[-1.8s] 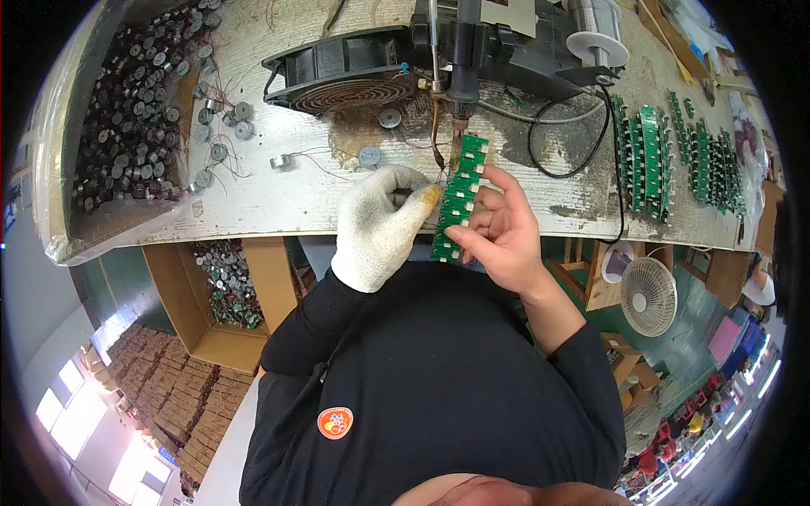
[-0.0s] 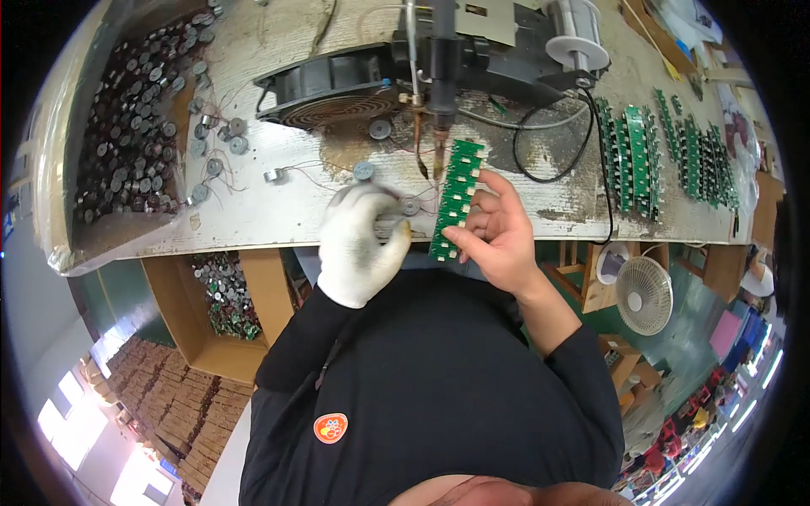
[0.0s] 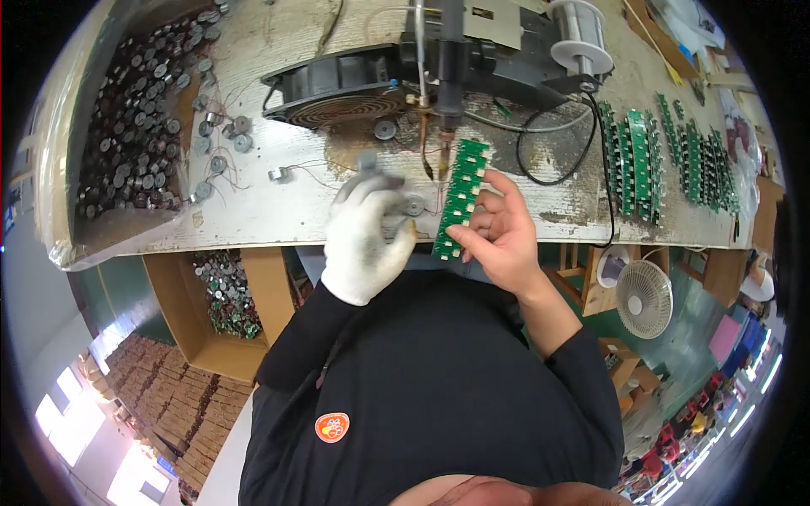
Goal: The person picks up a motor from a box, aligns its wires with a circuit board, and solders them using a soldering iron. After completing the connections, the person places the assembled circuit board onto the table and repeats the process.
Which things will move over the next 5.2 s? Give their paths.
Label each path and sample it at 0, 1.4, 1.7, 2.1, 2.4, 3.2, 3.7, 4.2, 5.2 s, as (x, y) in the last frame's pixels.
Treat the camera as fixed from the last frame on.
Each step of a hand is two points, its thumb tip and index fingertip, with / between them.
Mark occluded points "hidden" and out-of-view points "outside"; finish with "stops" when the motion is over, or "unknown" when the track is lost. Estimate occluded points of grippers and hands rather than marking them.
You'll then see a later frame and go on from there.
small silver wired motor: (367, 163) (386, 127) stops
small silver wired motor: (278, 175) (282, 201) (281, 186) (326, 193) hidden hidden hidden hidden hidden
left hand: (400, 222)/(399, 200) (268, 191)/(271, 181) (269, 189)/(273, 176) (371, 207)/(368, 191) (401, 205)/(404, 204) (415, 192)/(420, 201) (412, 190)/(413, 192) (409, 188)/(416, 192) unknown
right hand: (456, 232)/(477, 173) (453, 223)/(468, 168) (457, 232)/(468, 176) (458, 229)/(471, 173) (456, 230)/(472, 172) (450, 225)/(470, 163) (450, 217)/(471, 156) unknown

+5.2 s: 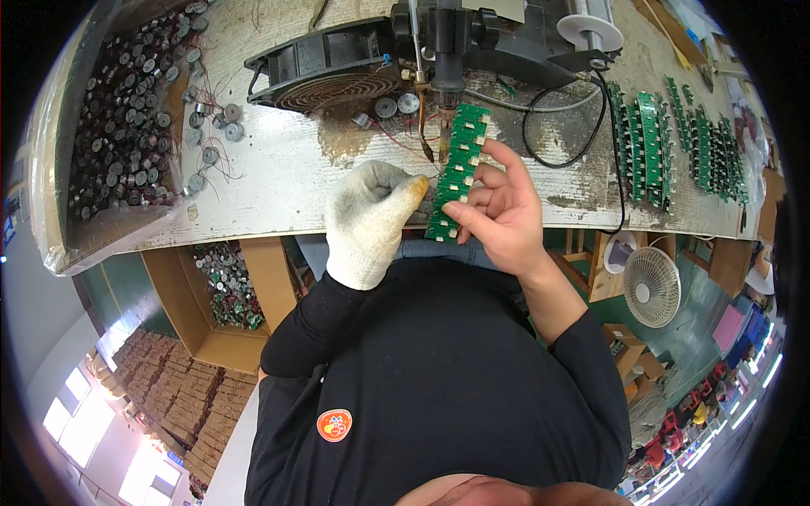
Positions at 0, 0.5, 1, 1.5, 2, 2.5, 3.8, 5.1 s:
green circuit board strip: (458, 173) (459, 171) (456, 173) (457, 175) (465, 161) (468, 151) (498, 138) (455, 148)
small silver wired motor: (196, 182) (196, 182) (196, 182) (196, 182) (196, 182) (201, 195) (258, 201) hidden
right hand: (453, 209)/(476, 141) (453, 210)/(475, 139) (452, 211)/(475, 143) (454, 212)/(475, 144) (458, 196)/(482, 133) (457, 193)/(490, 124) (486, 173)/(522, 116) (451, 192)/(472, 125)

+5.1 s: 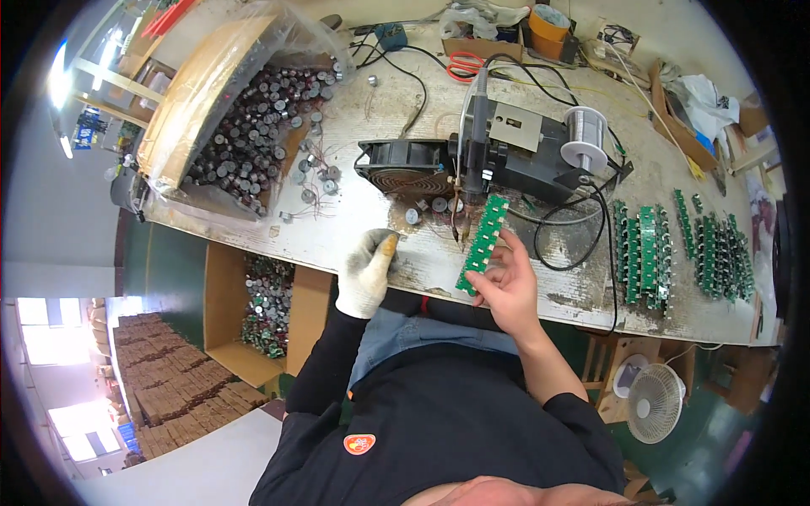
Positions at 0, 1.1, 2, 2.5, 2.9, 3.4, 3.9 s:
green circuit board strip: (482, 245) (485, 243) (483, 240) (484, 240) (485, 241) (489, 244) (503, 237)
left hand: (392, 241)/(396, 237) (454, 266)/(457, 268) (450, 264)/(453, 266) (451, 259)/(453, 263) (453, 256)/(454, 263) (460, 262)/(456, 260) (379, 232)/(367, 218)

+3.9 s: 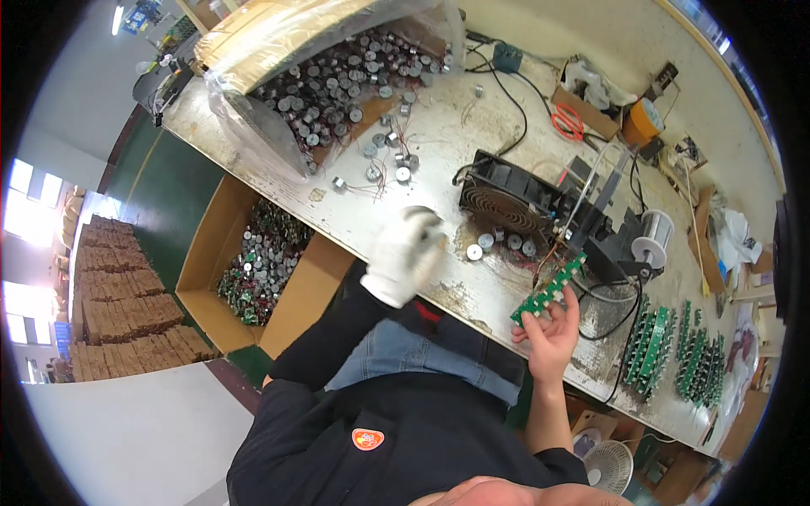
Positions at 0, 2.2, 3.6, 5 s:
small silver wired motor: (392, 139) (462, 267) hidden (472, 265)
left hand: (439, 241)/(435, 222) (505, 302)/(501, 301) (508, 293)/(504, 298) (367, 195)/(361, 170)

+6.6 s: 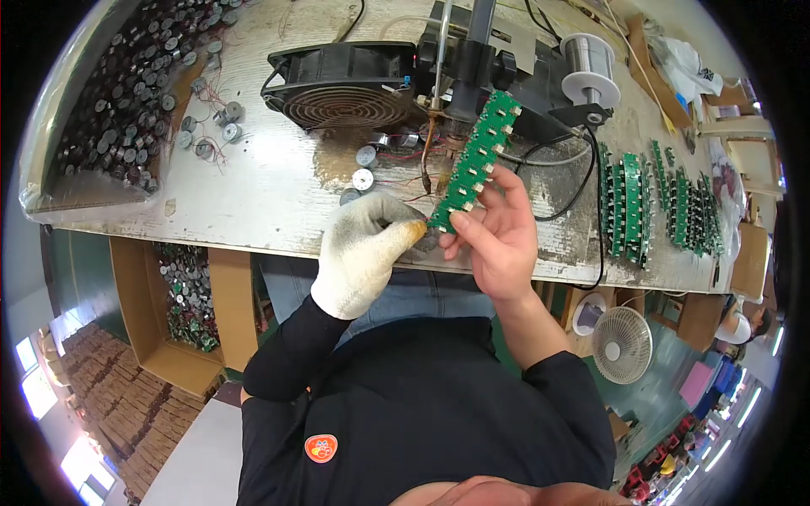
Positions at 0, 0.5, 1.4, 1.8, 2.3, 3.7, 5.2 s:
green circuit board strip: (476, 161) (483, 154) (480, 161) (479, 160) (483, 204) (161, 177) hidden
small silver wired motor: hidden hidden hidden (344, 198) (352, 223) hidden hidden
left hand: (414, 224)/(414, 226) (414, 214)/(416, 220) (408, 211)/(414, 217) (409, 209)/(412, 217) (413, 266)/(405, 254) (176, 163)/(195, 148) (354, 139)/(378, 132)
right hand: (459, 219)/(481, 165) (462, 209)/(486, 156) (458, 218)/(482, 165) (457, 218)/(482, 163) (468, 260)/(482, 208) (197, 135)/(198, 152) (180, 132)/(189, 140)

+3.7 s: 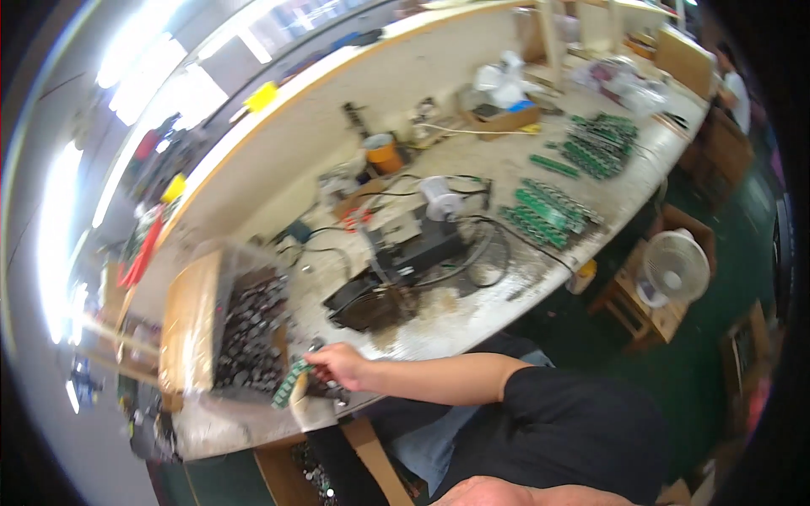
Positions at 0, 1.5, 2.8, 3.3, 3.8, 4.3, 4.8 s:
green circuit board strip: (291, 382) hidden (317, 362) (328, 343) (287, 400) hidden hidden
left hand: (298, 374)/(305, 365) (390, 326)/(401, 315) (318, 379)/(314, 372) (331, 363)/(329, 355) (297, 400)/(300, 396) (347, 501)/(348, 500) (361, 443)/(358, 440)
right hand: (304, 354)/(309, 364) (293, 358)/(300, 363) (317, 368)/(323, 349) (332, 341)/(329, 342) (355, 390)/(343, 378) (413, 444)/(406, 439) (460, 393)/(456, 390)

